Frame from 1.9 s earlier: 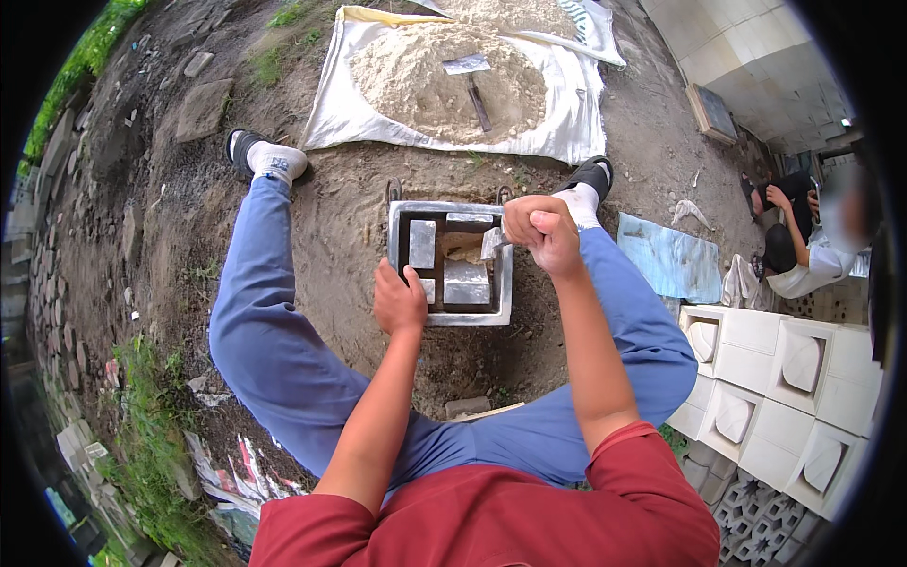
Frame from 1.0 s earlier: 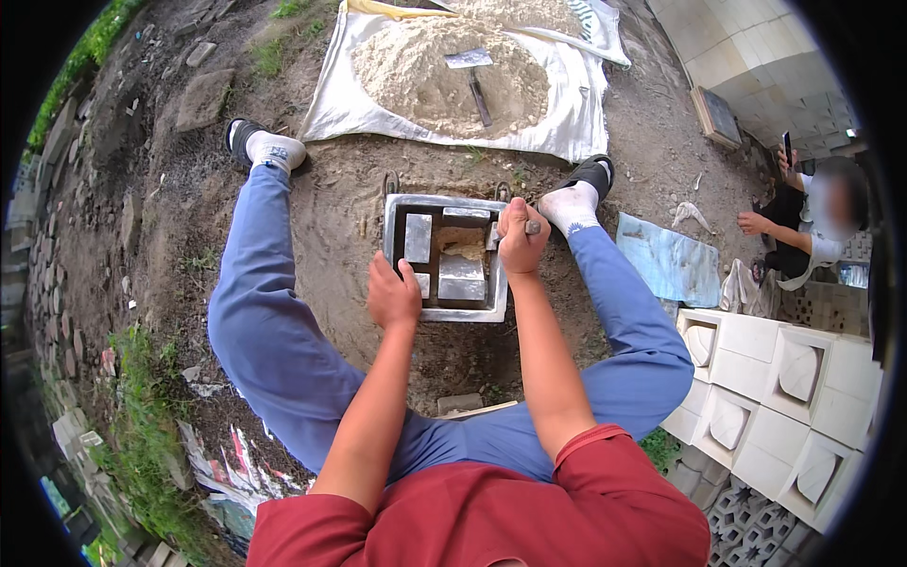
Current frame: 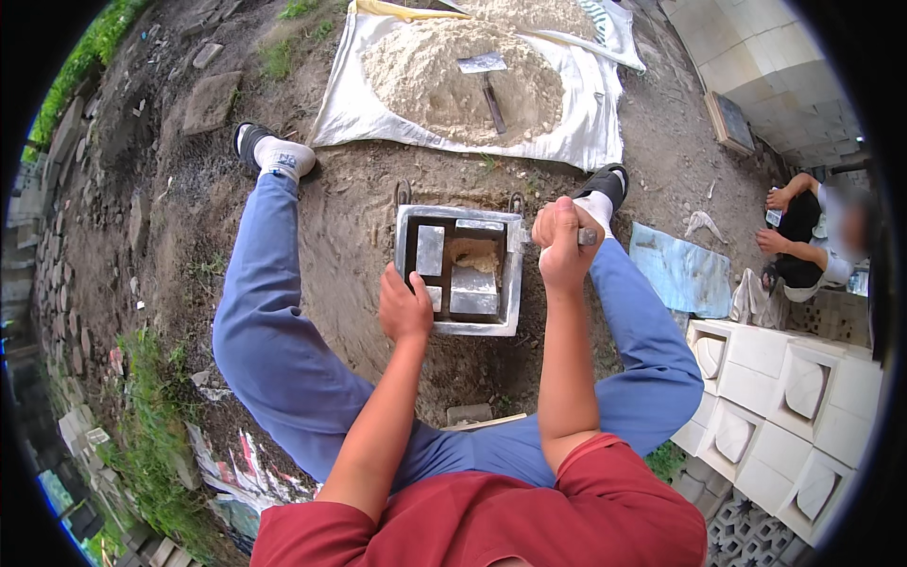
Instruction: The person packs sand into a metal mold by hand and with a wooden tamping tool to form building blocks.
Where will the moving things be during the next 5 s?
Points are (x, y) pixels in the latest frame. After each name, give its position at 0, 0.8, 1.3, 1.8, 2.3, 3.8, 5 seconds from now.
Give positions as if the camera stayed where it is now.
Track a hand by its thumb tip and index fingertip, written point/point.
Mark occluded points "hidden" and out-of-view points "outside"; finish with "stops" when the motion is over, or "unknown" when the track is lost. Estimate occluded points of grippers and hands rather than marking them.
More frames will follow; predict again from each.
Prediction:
wooden tamping tool: (550, 237) (529, 256) (533, 274) (561, 276) (561, 286) (532, 301) (539, 302)
right hand: (561, 198)/(555, 238) (532, 219)/(529, 252) (537, 242)/(534, 276) (555, 238)/(552, 281) (559, 249)/(555, 292) (531, 272)/(527, 304) (535, 270)/(528, 300)

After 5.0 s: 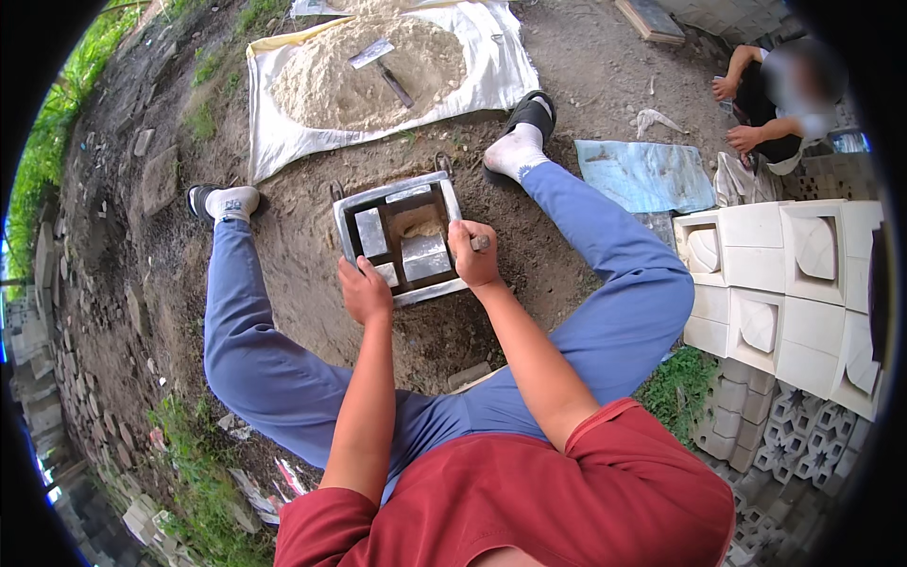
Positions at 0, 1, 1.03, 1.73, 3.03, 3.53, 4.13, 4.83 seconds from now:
wooden tamping tool: (471, 244) (475, 233) (476, 234) (469, 236) (462, 249) (468, 249) (459, 260) (457, 254)
right hand: (452, 216)/(461, 247) (456, 206)/(470, 243) (456, 205)/(471, 242) (451, 211)/(457, 242) (443, 229)/(454, 253) (447, 227)/(459, 253) (469, 246)/(461, 264) (472, 224)/(467, 252)

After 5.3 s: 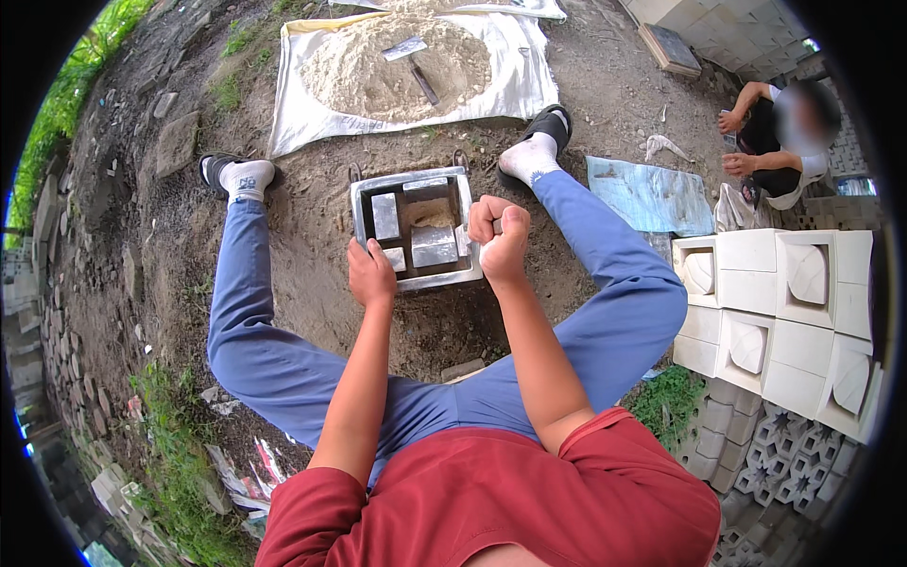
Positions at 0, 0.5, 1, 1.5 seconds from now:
right hand: (509, 205)/(492, 236) (523, 205)/(501, 239) (515, 207)/(496, 240) (478, 220)/(472, 246)

